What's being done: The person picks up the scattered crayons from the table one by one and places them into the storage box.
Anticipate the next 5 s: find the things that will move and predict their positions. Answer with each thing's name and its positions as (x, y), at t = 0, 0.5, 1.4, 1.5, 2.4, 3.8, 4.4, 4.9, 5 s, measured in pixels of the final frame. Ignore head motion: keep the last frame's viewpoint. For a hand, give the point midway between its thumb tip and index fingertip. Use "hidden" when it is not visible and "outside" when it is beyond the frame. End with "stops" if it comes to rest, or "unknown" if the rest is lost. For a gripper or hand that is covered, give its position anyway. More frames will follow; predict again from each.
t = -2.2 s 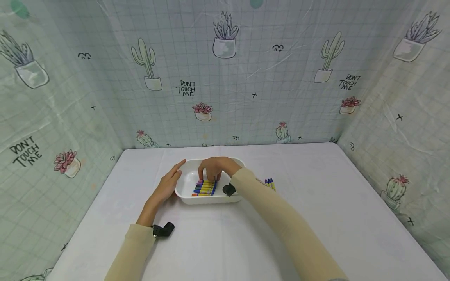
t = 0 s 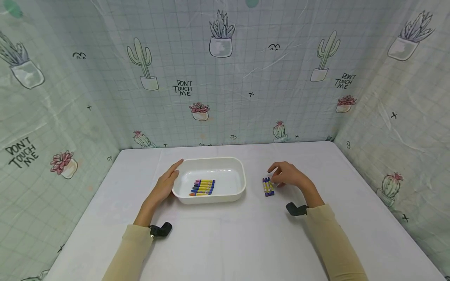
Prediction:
blue crayon with yellow wrapper: (271, 186) (271, 186) (272, 186) (274, 186) (276, 185) (273, 177) (261, 167) (238, 159) (233, 159)
right hand: (268, 177) (268, 182) (269, 183) (270, 183) (271, 185) (269, 176) (255, 165) (233, 158) (227, 158)

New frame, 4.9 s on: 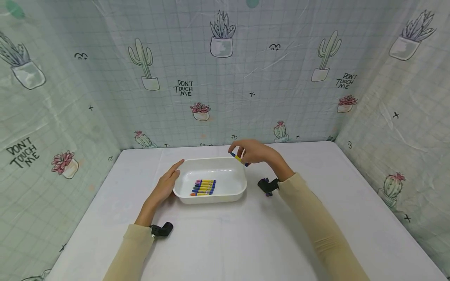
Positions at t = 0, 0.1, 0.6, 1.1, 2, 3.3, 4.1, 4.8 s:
blue crayon with yellow wrapper: (239, 159) (234, 159) (214, 166) (208, 176) stops
right hand: (233, 158) (228, 158) (209, 166) (203, 176) (202, 178) (223, 166) (265, 180) (267, 184)

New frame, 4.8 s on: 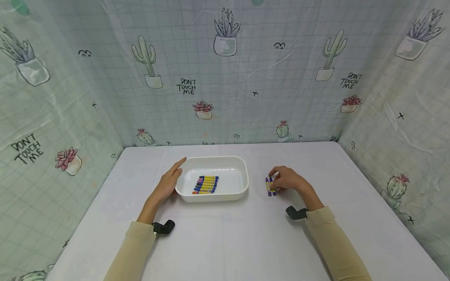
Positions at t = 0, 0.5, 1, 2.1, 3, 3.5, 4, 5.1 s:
dark blue crayon with yellow wrapper: (272, 186) (273, 185) (273, 181) (235, 163) (210, 172) stops
right hand: (269, 183) (270, 183) (270, 179) (230, 162) (204, 171) (204, 174) (204, 174) (225, 162)

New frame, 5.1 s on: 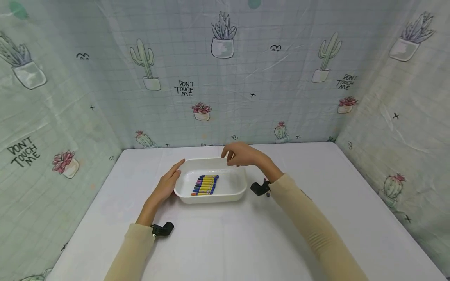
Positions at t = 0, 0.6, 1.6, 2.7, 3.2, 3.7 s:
purple crayon with yellow wrapper: (267, 187) (267, 187) (269, 187) (259, 172) (232, 164) (226, 174)
right hand: (223, 163) (258, 174) (263, 183) (253, 168) (224, 163) (221, 175)

